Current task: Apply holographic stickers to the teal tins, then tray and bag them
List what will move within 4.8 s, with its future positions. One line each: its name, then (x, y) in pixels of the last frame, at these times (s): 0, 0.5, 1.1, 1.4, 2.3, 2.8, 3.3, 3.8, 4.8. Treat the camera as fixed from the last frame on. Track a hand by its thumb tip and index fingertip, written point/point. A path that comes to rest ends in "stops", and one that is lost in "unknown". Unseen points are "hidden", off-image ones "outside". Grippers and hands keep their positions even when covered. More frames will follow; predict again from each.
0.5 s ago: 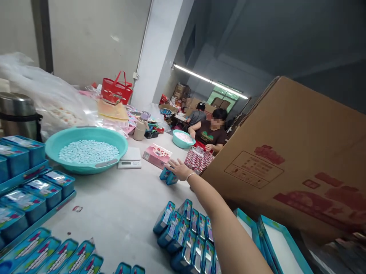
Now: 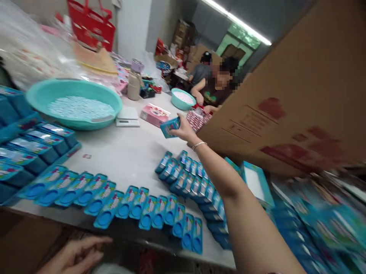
small bunch of teal tins: (170, 127) (222, 252) (207, 234) (204, 234) stops
holographic sticker sheet: hidden hidden outside outside (23, 272) outside outside outside outside
right hand: (170, 133)/(177, 115) (236, 269)/(247, 239) (218, 231)/(219, 214) (179, 198)/(163, 187) (104, 164)/(91, 167) (165, 243)/(139, 203) outside outside outside

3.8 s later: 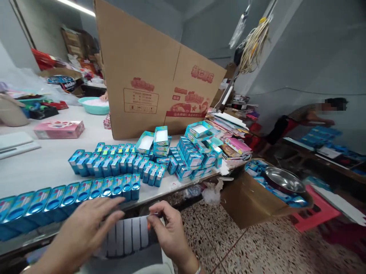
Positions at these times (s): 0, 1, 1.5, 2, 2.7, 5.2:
holographic sticker sheet: (126, 237) (125, 225) (131, 237) (134, 223) (136, 226) (152, 213)
holographic sticker strip: hidden hidden (138, 197) (137, 188) (136, 184) (137, 182)
left hand: (122, 213)/(126, 201) (130, 205)/(134, 200) (137, 197)/(146, 198) (138, 189)/(143, 203) (139, 195)/(141, 208) (140, 207)/(144, 206)
right hand: (150, 217)/(149, 213) (136, 202)/(134, 206) (134, 179)/(135, 183) (135, 177)/(135, 179) (137, 173)/(132, 170) (151, 216)/(154, 196)

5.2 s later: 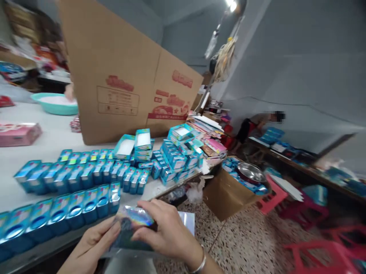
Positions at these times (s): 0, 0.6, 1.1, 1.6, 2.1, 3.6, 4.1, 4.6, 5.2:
holographic sticker sheet: (132, 231) (112, 252) (108, 263) (117, 269) (120, 269) (144, 251) (153, 248) (133, 254) (106, 255)
left hand: (116, 226)/(121, 223) (106, 236)/(111, 232) (100, 241)/(104, 237) (115, 247)/(121, 255) (120, 250)/(114, 270) unknown
right hand: (131, 235)/(134, 209) (115, 249)/(118, 227) (124, 240)/(122, 238) (128, 256)/(128, 246) (131, 257)/(127, 237) (151, 243)/(151, 243) (165, 231)/(168, 232) (169, 216)/(175, 226) (114, 227)/(111, 226)

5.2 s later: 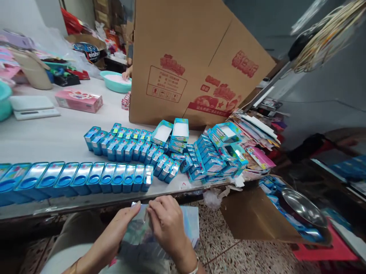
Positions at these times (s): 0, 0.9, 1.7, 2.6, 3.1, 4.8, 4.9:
holographic sticker sheet: (140, 232) (140, 229) (147, 216) (136, 225) (134, 230) hidden (138, 218)
holographic sticker strip: hidden hidden hidden hidden (135, 205) (129, 178) (128, 176)
left hand: (143, 205)/(145, 210) (136, 201)/(138, 195) (138, 187)/(144, 201) (134, 201)/(139, 194) (132, 199)/(139, 194) unknown
right hand: (150, 209)/(146, 207) (147, 202)/(143, 208) (138, 170)/(137, 172) (138, 192)/(133, 189) (138, 207)/(133, 206) (130, 168)/(126, 165) (131, 168)/(126, 163)

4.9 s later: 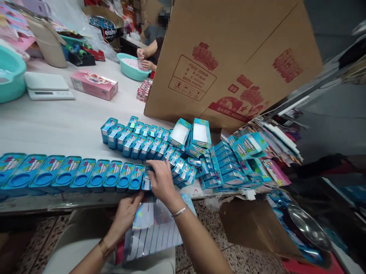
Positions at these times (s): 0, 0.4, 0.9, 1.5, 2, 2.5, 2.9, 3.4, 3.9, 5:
holographic sticker sheet: (156, 228) (164, 228) (158, 236) (156, 228) (151, 227) (150, 216) (153, 224) (145, 232) (138, 249) (134, 217)
holographic sticker strip: hidden hidden hidden (144, 227) (132, 202) (135, 183) (136, 181) (135, 183) (135, 183) hidden
holographic sticker strip: hidden hidden hidden hidden hidden hidden hidden hidden (132, 235) (120, 186)
left hand: (144, 193)/(145, 205) (148, 216)/(150, 196) (147, 221)/(151, 200) (138, 216)/(147, 206) (119, 201)/(139, 215) (138, 190)/(140, 204) (136, 191)/(137, 205) (141, 217)/(144, 202) (136, 219)/(141, 208) (124, 193)/(132, 203)
right hand: (151, 173)/(147, 166) (151, 218)/(144, 211) (149, 217)/(146, 216) (150, 218)/(145, 222) (137, 187)/(139, 189) (137, 173)/(136, 173) (136, 171)/(134, 167) (153, 219)/(149, 213) (148, 225)/(140, 217) (124, 173)/(123, 176)

